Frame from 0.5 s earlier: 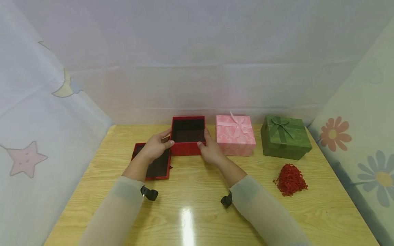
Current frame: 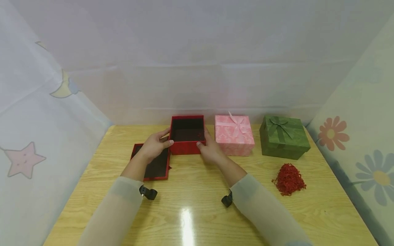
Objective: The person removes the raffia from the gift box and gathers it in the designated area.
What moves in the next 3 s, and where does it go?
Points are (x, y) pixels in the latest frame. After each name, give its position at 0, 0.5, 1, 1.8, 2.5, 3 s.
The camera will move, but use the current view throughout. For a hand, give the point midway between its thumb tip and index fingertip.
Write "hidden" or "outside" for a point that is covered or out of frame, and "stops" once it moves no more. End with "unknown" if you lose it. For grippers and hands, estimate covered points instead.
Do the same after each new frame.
left hand: (167, 134) (167, 136) (173, 139) (200, 144) (212, 142) (213, 137)
right hand: (196, 134) (201, 139) (210, 141) (240, 140) (246, 139) (244, 136)

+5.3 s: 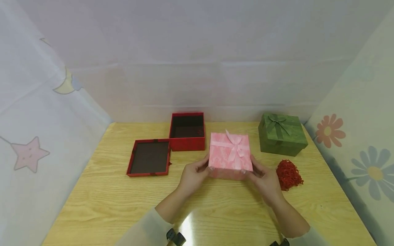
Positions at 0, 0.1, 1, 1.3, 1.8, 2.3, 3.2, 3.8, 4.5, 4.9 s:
pink gift box base: (229, 174) (228, 176) (218, 183) (211, 181) (208, 180) (212, 175) stops
pink gift box lid with bow: (230, 152) (229, 153) (217, 160) (211, 159) (207, 158) (207, 156) (208, 147) (210, 145) (206, 145) (204, 144)
left hand: (207, 161) (206, 163) (193, 173) (187, 172) (184, 171) (183, 169) (181, 160) (180, 161) (176, 160) (175, 158)
right hand: (241, 163) (241, 165) (229, 172) (223, 169) (219, 167) (220, 166) (222, 157) stops

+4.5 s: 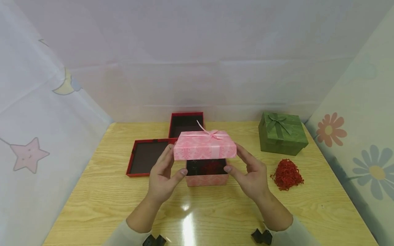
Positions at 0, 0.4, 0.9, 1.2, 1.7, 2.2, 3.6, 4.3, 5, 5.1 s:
pink gift box lid with bow: (204, 145) (202, 144) (200, 149) (197, 153) (191, 152) (183, 153) (154, 163) (131, 171) (113, 182) (111, 183)
left hand: (174, 159) (173, 158) (170, 157) (167, 157) (160, 162) (155, 167) (124, 179) (100, 187) (83, 196) (81, 196)
right hand: (225, 156) (223, 157) (221, 159) (217, 162) (210, 166) (203, 168) (171, 174) (149, 180) (131, 189) (129, 190)

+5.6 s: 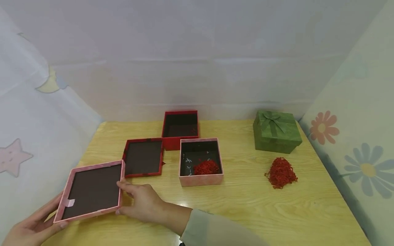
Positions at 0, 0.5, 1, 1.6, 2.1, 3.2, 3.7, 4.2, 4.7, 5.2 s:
left hand: (61, 207) (56, 209) (56, 208) (60, 210) (59, 208) (92, 188) (114, 178) (142, 173) (164, 170) (177, 167)
right hand: (111, 197) (104, 201) (103, 202) (107, 200) (110, 192) (127, 189) (143, 179) (164, 169) (179, 166) (188, 164)

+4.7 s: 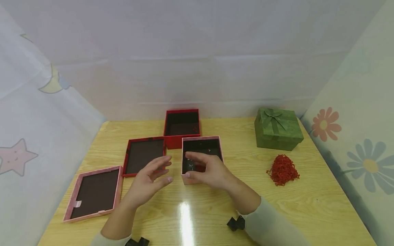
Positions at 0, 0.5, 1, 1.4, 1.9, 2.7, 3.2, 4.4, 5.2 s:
red raffia clump: (208, 165) (208, 165) (208, 165) (197, 168) (196, 166) (199, 163) (200, 159) (236, 157) (257, 172)
left hand: (166, 169) (179, 165) (182, 163) stops
right hand: (181, 164) (190, 162) (192, 160) (190, 162) (191, 163) (193, 154) (197, 147) (235, 143) (257, 159)

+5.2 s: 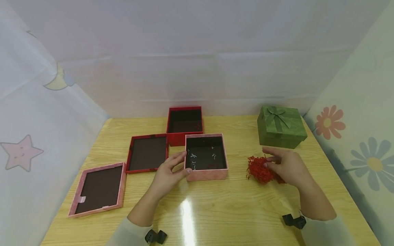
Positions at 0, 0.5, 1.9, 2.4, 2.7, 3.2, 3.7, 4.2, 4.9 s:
pink gift box base: (206, 157) (206, 157) (206, 157) (206, 157) (207, 157) (211, 158) (219, 160) (225, 158) (228, 151)
left hand: (184, 161) (184, 161) (184, 161) (184, 160) (184, 161) (189, 162) (197, 163) (203, 160) (208, 152)
right hand: (260, 157) (261, 162) (233, 155) (217, 159) (217, 159) (222, 161) (230, 162) (235, 160) (238, 151)

